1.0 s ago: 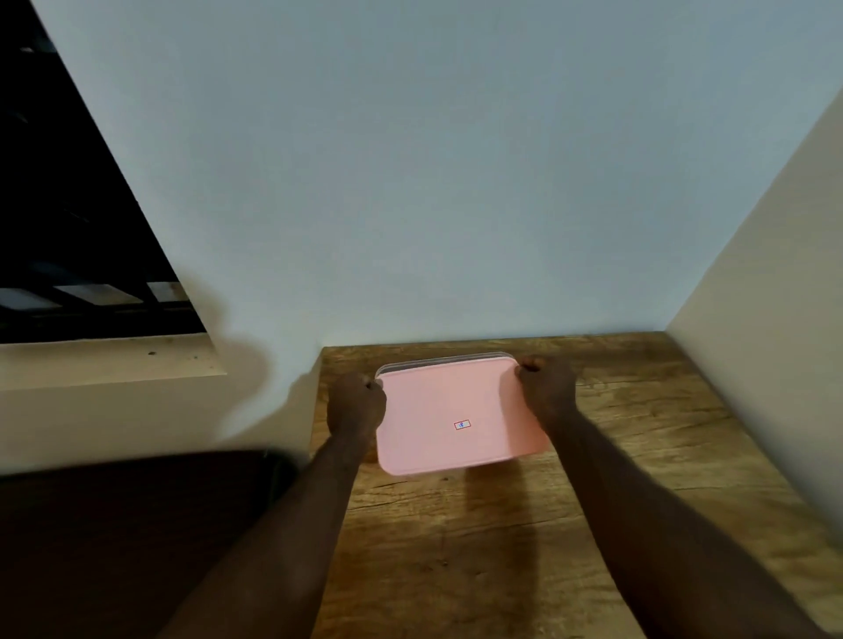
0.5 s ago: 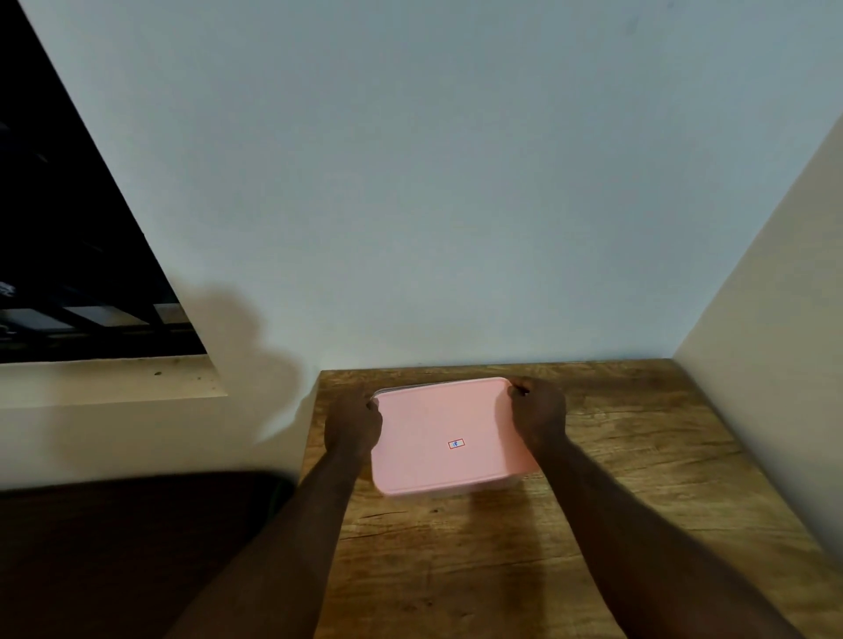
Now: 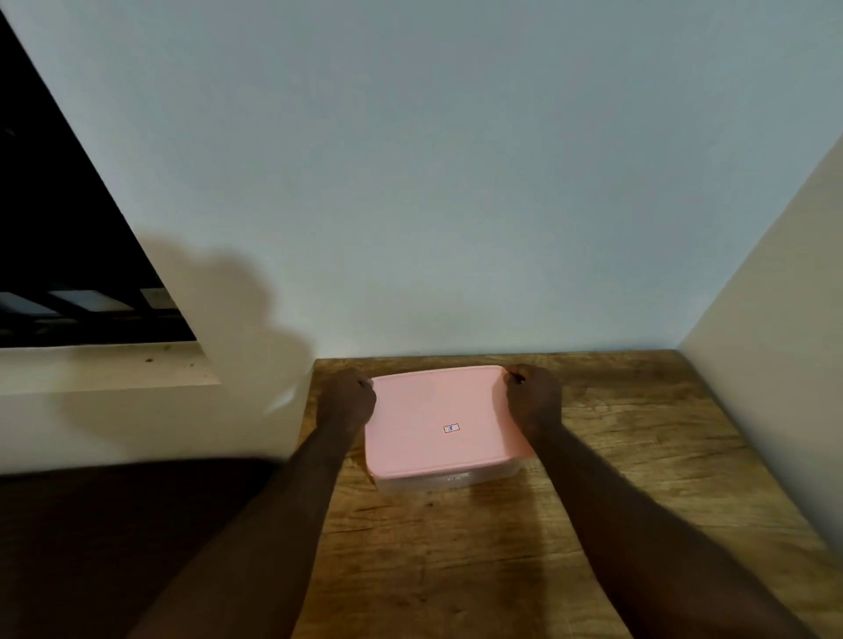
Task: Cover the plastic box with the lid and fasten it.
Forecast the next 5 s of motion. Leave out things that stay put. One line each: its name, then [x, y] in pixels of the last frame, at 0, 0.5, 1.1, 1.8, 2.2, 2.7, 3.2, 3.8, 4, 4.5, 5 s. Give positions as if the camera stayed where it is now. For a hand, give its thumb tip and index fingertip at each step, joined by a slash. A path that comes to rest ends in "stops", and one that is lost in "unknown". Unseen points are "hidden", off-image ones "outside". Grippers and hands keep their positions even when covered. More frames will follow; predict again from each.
pink plastic lid: [444, 419] [444, 416] [429, 417] [435, 417] [420, 419] [413, 423] [449, 431] [437, 433] [433, 431] [432, 423] [411, 411]
clear plastic box: [448, 478] [452, 473] [447, 499] [469, 491] [425, 504] [390, 506] [474, 488] [427, 493] [419, 490] [412, 479] [424, 490]
left hand: [362, 382]/[365, 390] [358, 394]/[364, 406] [419, 489]/[423, 509] [414, 487]/[415, 505] [410, 501]/[421, 539] [441, 496]/[452, 518] [385, 481]/[380, 501] [472, 492]/[479, 514] [502, 482]/[508, 506] [492, 485]/[498, 504] [360, 459]/[360, 484]
right hand: [516, 377]/[509, 369] [500, 363]/[497, 355] [474, 472]/[457, 488] [427, 489]/[413, 513] [473, 472]/[477, 489] [449, 496]/[442, 509] [433, 500]/[423, 512] [526, 467]/[517, 479] [518, 472]/[513, 485] [497, 481]/[494, 498] [502, 481]/[498, 496]

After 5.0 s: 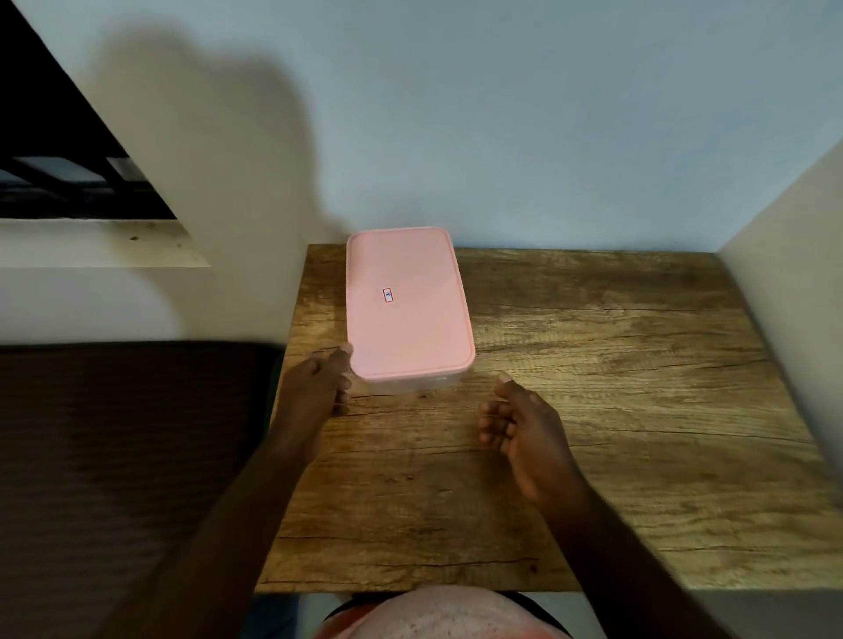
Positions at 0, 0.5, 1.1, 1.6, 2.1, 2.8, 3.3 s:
pink plastic lid: [407, 302] [404, 298] [405, 309] [459, 364] [437, 329] [382, 247] [382, 246]
clear plastic box: [415, 382] [399, 380] [421, 388] [428, 391] [435, 395] [374, 301] [372, 299]
left hand: [350, 349]/[350, 372] [458, 362]/[466, 378] [440, 393]/[443, 407] [414, 391]/[392, 311] [405, 392]/[418, 330] [344, 292]/[353, 243] [343, 292]/[350, 245]
right hand: [498, 378]/[492, 392] [457, 354]/[458, 363] [470, 358]/[475, 365] [514, 290]/[517, 287] [449, 397]/[469, 317] [389, 291]/[404, 240] [389, 291]/[404, 240]

